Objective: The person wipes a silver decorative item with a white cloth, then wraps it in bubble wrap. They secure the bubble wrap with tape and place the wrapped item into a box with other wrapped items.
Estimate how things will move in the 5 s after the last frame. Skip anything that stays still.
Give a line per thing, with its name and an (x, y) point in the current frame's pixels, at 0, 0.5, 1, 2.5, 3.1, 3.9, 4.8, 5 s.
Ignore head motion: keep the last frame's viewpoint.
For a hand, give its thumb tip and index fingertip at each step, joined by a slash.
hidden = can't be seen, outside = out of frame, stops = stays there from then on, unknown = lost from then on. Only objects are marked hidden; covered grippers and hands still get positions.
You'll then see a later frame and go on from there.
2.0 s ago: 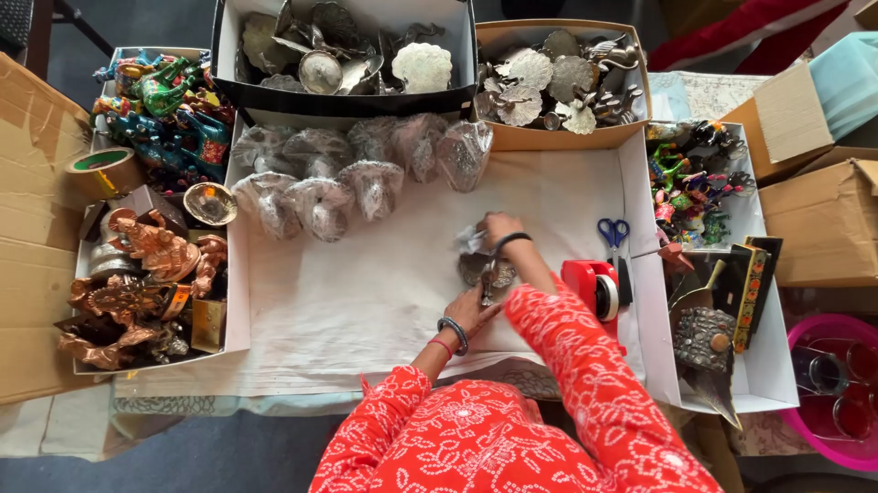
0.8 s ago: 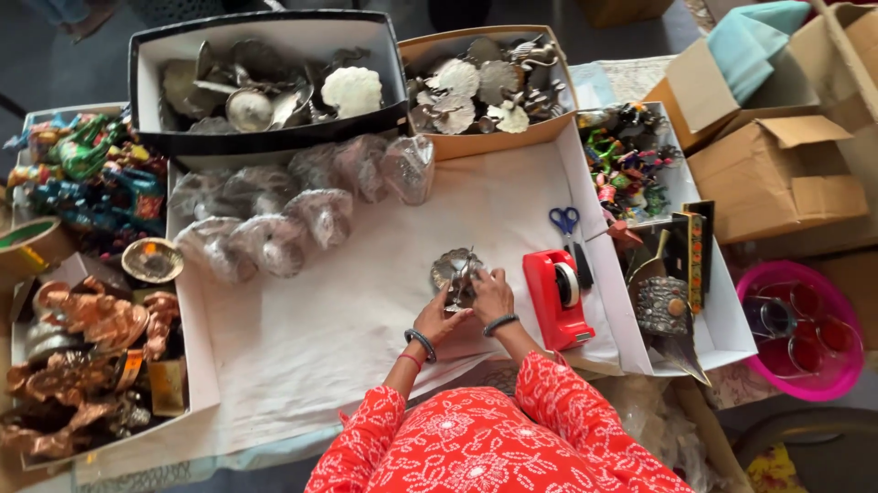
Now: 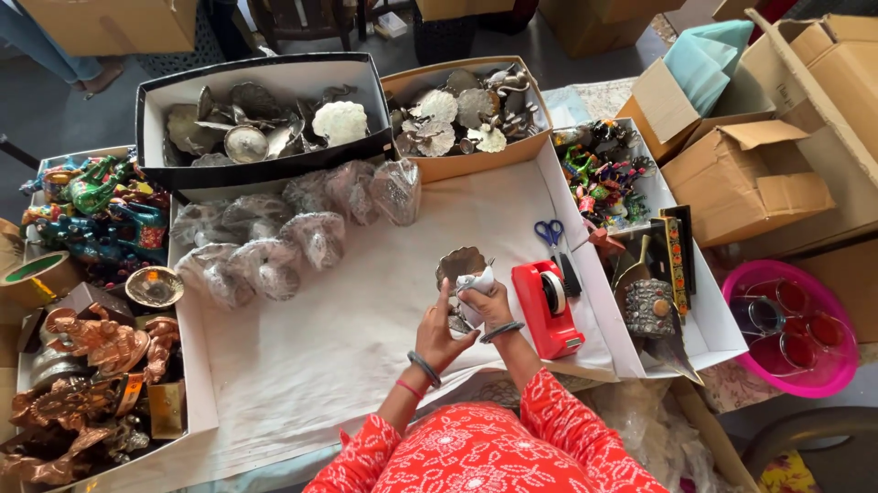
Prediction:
silver peacock figurine: (461, 281) (451, 292) (432, 279) (442, 282) (432, 293) (430, 293) (425, 297) (418, 294)
white cloth: (476, 290) (453, 300) (455, 299) (481, 276) (481, 274) (450, 314) (453, 320) (471, 301)
left hand: (477, 335)/(443, 279) (420, 309)/(433, 306) (426, 304)/(397, 288) (424, 312)/(421, 297) (414, 285)/(426, 288) (410, 282)/(404, 266) (406, 290)/(396, 266) (389, 286)/(405, 281)
right hand: (461, 293)/(467, 278) (441, 313)/(439, 295) (441, 321)/(443, 309) (471, 282)/(485, 257) (475, 278)/(478, 270) (429, 335)/(425, 320) (463, 339)/(447, 325) (480, 318)/(471, 303)

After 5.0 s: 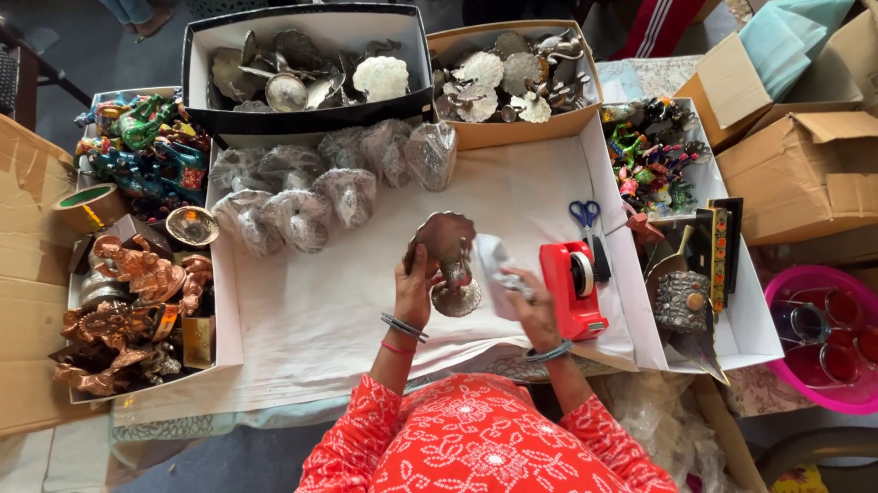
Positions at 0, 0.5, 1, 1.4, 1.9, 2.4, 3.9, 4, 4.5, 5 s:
silver peacock figurine: (447, 260) (462, 293) (430, 261) (461, 275) (461, 277) (463, 284) (452, 266) (452, 266) (451, 265) (449, 255)
white cloth: (499, 274) (486, 320) (489, 278) (471, 285) (521, 260) (484, 276) (492, 276) (508, 269) (487, 268) (461, 286)
left hand: (419, 248)/(435, 245) (450, 266)/(465, 266) (402, 251)/(414, 239) (439, 255)/(456, 256) (433, 257)/(457, 260) (427, 255)/(464, 273) (410, 247)/(445, 246) (415, 248)/(444, 249) (424, 261)/(440, 251) (441, 271)/(424, 244)
right hand: (506, 293)/(499, 276) (479, 292)/(467, 280) (504, 290)/(500, 271) (456, 305)/(463, 278) (534, 260)/(541, 249) (491, 294)/(487, 273) (486, 285)/(483, 281) (506, 273)/(508, 270) (467, 280)/(482, 278) (466, 312)/(461, 296)

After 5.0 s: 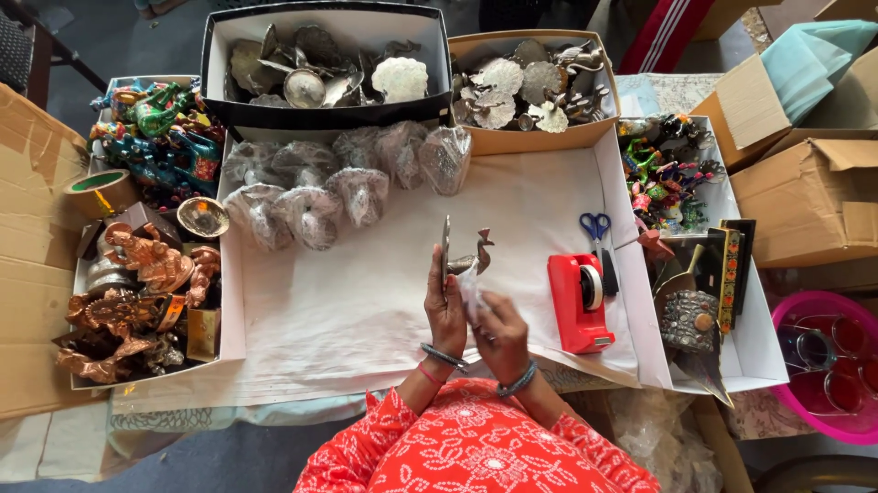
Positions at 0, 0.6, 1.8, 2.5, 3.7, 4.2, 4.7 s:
silver peacock figurine: (461, 262) (460, 260) (467, 276) (449, 265) (462, 289) (443, 269) (463, 256)
white cloth: (472, 293) (485, 311) (490, 288) (490, 303) (489, 313) (522, 285) (442, 261)
left hand: (453, 277)/(436, 249) (438, 261)/(426, 234) (449, 265)/(467, 277) (420, 265)/(432, 253) (431, 263)/(454, 263) (402, 251)/(427, 242) (413, 254)/(429, 245)
right hand: (475, 319)/(471, 303) (477, 322)/(480, 304) (473, 309)/(484, 285) (483, 305)/(491, 295) (486, 305)/(475, 303) (514, 300)/(526, 279) (447, 303)/(459, 274)

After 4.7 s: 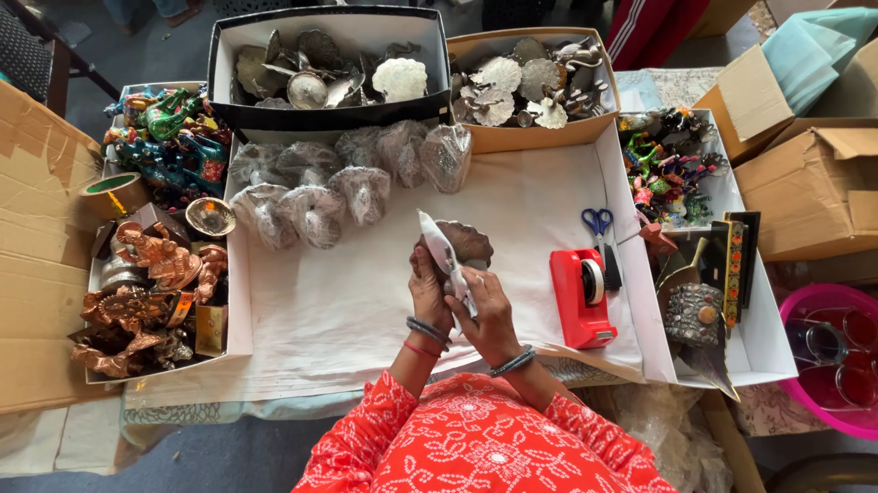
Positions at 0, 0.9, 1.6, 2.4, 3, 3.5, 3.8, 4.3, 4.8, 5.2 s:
silver peacock figurine: (466, 252) (485, 274) (458, 267) (482, 278) (459, 262) (507, 273) (496, 268) (489, 279) (494, 259) (509, 247)
white cloth: (444, 256) (480, 257) (503, 283) (528, 300) (486, 304) (543, 317) (550, 295) (511, 225) (525, 303) (515, 289)
left hand: (417, 250)/(433, 241) (464, 260)/(435, 229) (448, 260)/(411, 248) (449, 259)/(437, 234) (457, 255)/(417, 233) (476, 269)/(482, 268) (473, 269)/(485, 265) (484, 285)/(494, 280) (467, 261)/(480, 253) (485, 280)/(478, 266)
right hand: (449, 297)/(461, 268) (492, 274)/(491, 262) (506, 308)/(497, 300) (527, 290)/(522, 288) (483, 328)/(474, 317) (527, 277)/(519, 274) (553, 266)/(548, 272) (503, 248)/(501, 237) (525, 274)/(512, 268) (509, 269)/(515, 266)

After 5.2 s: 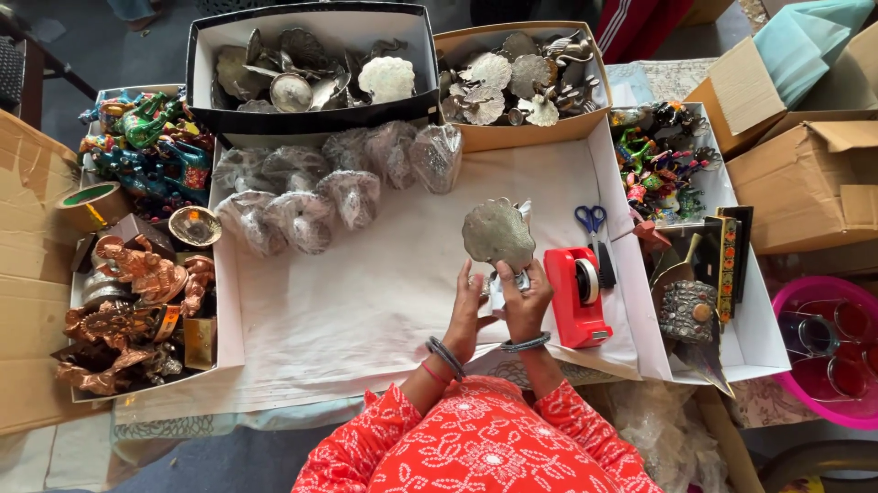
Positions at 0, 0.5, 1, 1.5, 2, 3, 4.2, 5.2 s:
silver peacock figurine: (498, 242) (450, 244) (466, 271) (456, 249) (485, 258) (491, 264) (455, 256) (467, 273)
white cloth: (505, 285) (478, 299) (500, 280) (501, 279) (489, 302) (471, 305) (509, 265) (485, 286)
left hand: (475, 276)/(468, 262) (420, 250)/(450, 238) (425, 246)/(486, 262) (437, 257)/(458, 256) (453, 259)/(476, 252) (448, 264)/(448, 251) (427, 258)/(454, 255) (454, 272)/(478, 272)
right hand: (498, 265)/(504, 261) (486, 330)/(482, 318) (472, 290)/(467, 263) (490, 314)/(468, 291) (495, 270)/(493, 255) (471, 295)/(490, 271) (507, 284)/(502, 263) (498, 303)/(486, 273)

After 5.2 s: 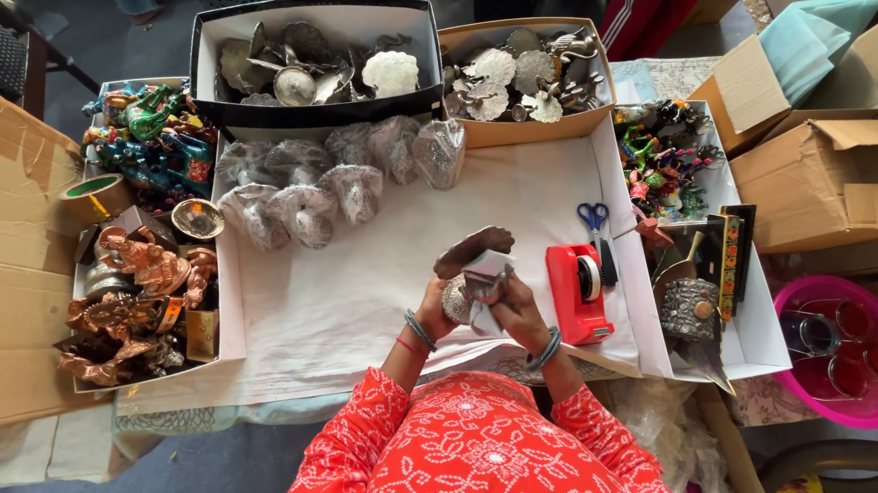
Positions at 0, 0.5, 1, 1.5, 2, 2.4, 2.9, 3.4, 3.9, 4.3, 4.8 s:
silver peacock figurine: (469, 271) (466, 279) (474, 283) (483, 231) (481, 261) (491, 266) (466, 262) stops
white cloth: (487, 285) (507, 234) (522, 231) (517, 232) (476, 201) (455, 233) (494, 233) (472, 259) (481, 264) (489, 277) (513, 231)
left hand: (455, 271)/(480, 271) (456, 271)/(488, 289) (460, 279)/(491, 295) (486, 262)/(456, 225) (473, 268)/(478, 264) (486, 280)/(485, 274) (465, 275)/(452, 267) (471, 284)/(455, 273) (466, 285)/(456, 275) (469, 283)/(456, 274) (456, 263)/(455, 238)
right hand: (499, 301)/(488, 271) (524, 266)/(512, 247) (542, 247)/(536, 229) (508, 227)/(515, 226) (508, 235)/(496, 224) (510, 241)/(483, 233) (502, 251)/(509, 240) (483, 281)/(478, 266) (488, 283)/(478, 271) (489, 296)/(479, 281) (517, 230)/(519, 217)

